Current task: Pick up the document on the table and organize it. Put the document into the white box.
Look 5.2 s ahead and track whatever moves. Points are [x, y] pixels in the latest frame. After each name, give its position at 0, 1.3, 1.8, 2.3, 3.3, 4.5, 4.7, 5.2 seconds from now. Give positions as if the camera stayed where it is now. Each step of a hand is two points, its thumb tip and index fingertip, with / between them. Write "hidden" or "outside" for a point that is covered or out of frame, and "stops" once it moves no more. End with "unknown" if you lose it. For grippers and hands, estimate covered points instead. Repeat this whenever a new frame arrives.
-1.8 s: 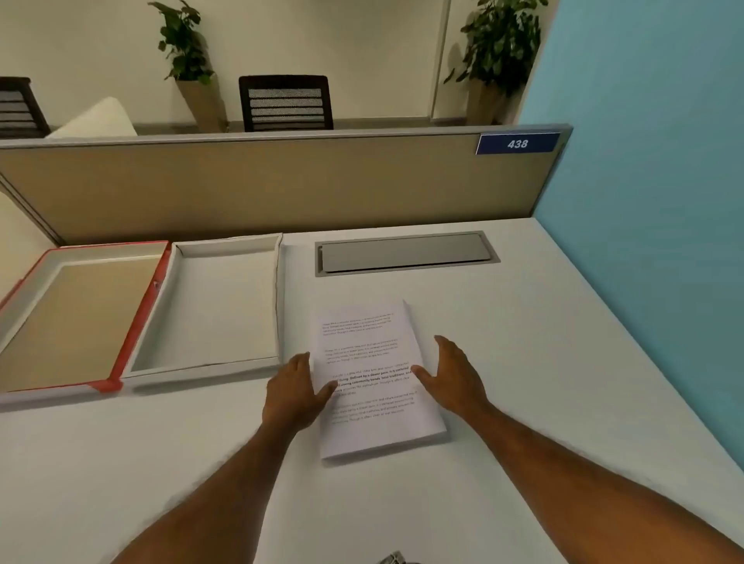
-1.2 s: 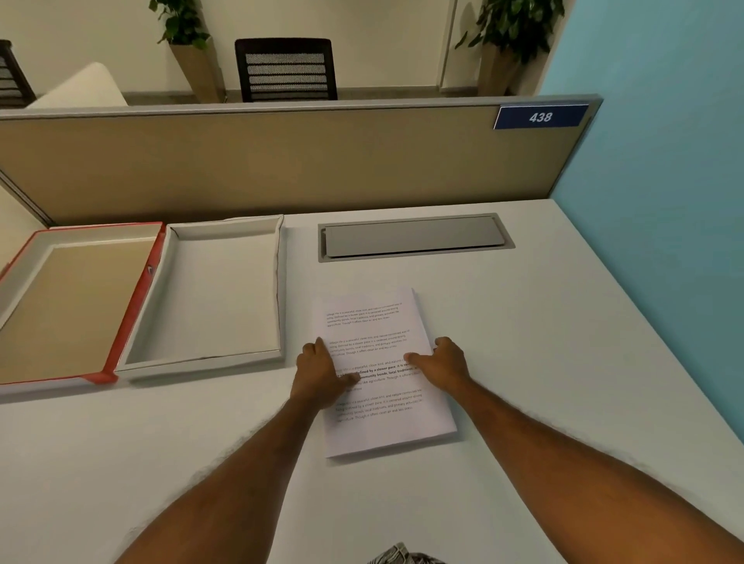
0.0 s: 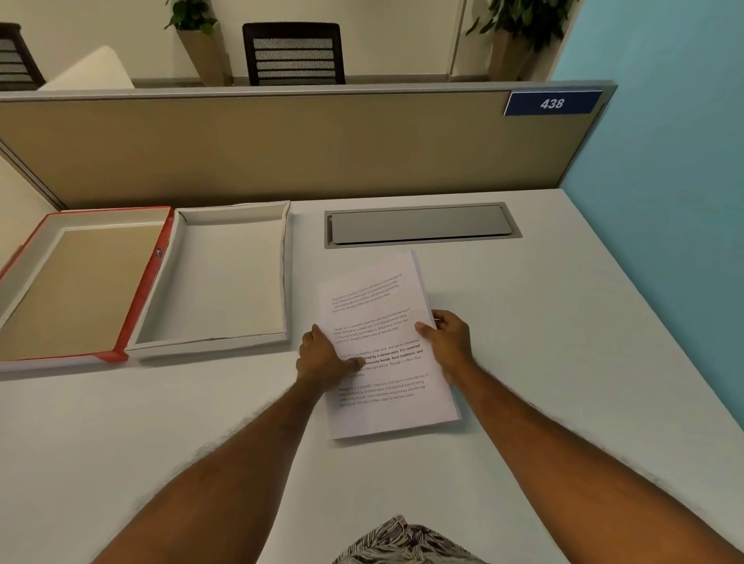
stack of printed paper: [381, 347] [395, 292] [393, 296] [386, 289] [312, 291] [183, 258] [183, 260] [157, 280]
left hand: [366, 359]/[316, 328] [325, 211]/[338, 229] [343, 299]/[337, 284] [338, 313]/[333, 296] [270, 303]/[267, 313] [178, 279]/[173, 287] [176, 286]/[171, 290] [180, 292]/[173, 276]
right hand: [418, 327]/[422, 318] [456, 211]/[455, 232] [423, 299]/[439, 286] [425, 305]/[433, 288] [367, 296]/[372, 297] [249, 269]/[265, 271] [247, 273]/[265, 272] [231, 276]/[253, 265]

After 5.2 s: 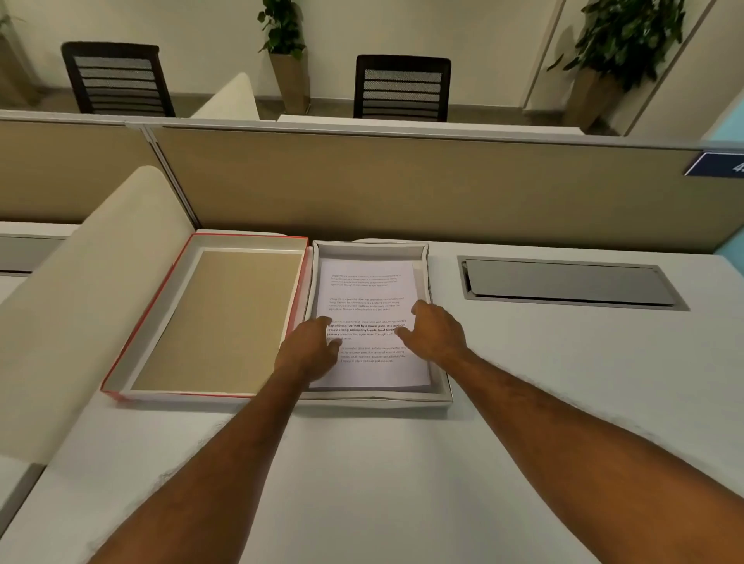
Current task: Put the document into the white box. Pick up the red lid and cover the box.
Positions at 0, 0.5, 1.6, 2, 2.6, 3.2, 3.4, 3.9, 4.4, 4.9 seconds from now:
red box lid: [219, 316] [219, 316] [211, 310] [201, 275] [300, 267] [314, 287] [334, 283] [369, 283] [372, 310] [372, 321]
left hand: [340, 339]/[328, 319] [267, 358]/[224, 328] [207, 361]/[203, 370] [213, 357]/[174, 346] [253, 360]/[231, 324] [219, 317]/[252, 341] [247, 313]/[268, 322] [291, 285]/[297, 285] [304, 343]/[293, 328] [316, 383]/[300, 348]
right hand: [395, 329]/[411, 317] [302, 383]/[320, 339] [249, 388]/[253, 389] [194, 317]/[224, 287] [328, 205]/[330, 227] [372, 265]/[385, 263] [406, 273]/[412, 270] [447, 301]/[439, 301] [437, 344]/[438, 327] [429, 377]/[442, 348]

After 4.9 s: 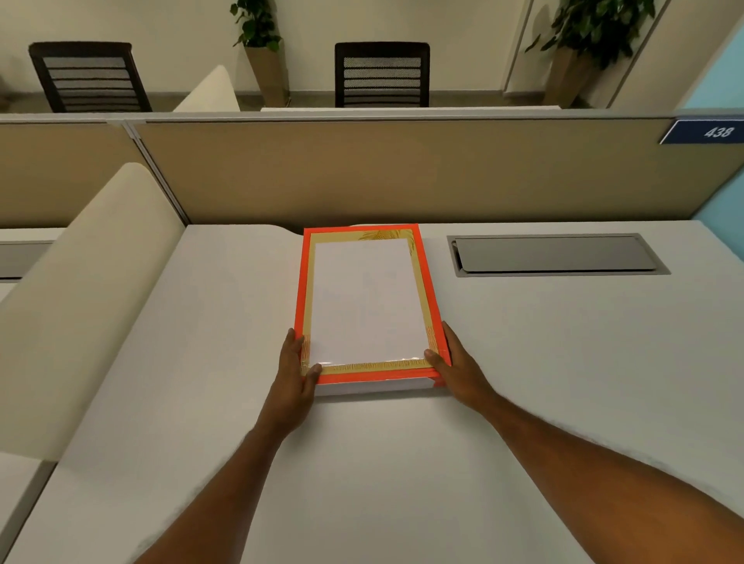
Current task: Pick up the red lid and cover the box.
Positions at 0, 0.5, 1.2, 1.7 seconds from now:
left hand: [317, 363]/[299, 331] [321, 347]/[303, 323] [346, 273]/[328, 254] [351, 303]/[338, 282]
right hand: [426, 350]/[438, 322] [423, 335]/[442, 304] [398, 265]/[410, 246] [398, 302]/[407, 275]

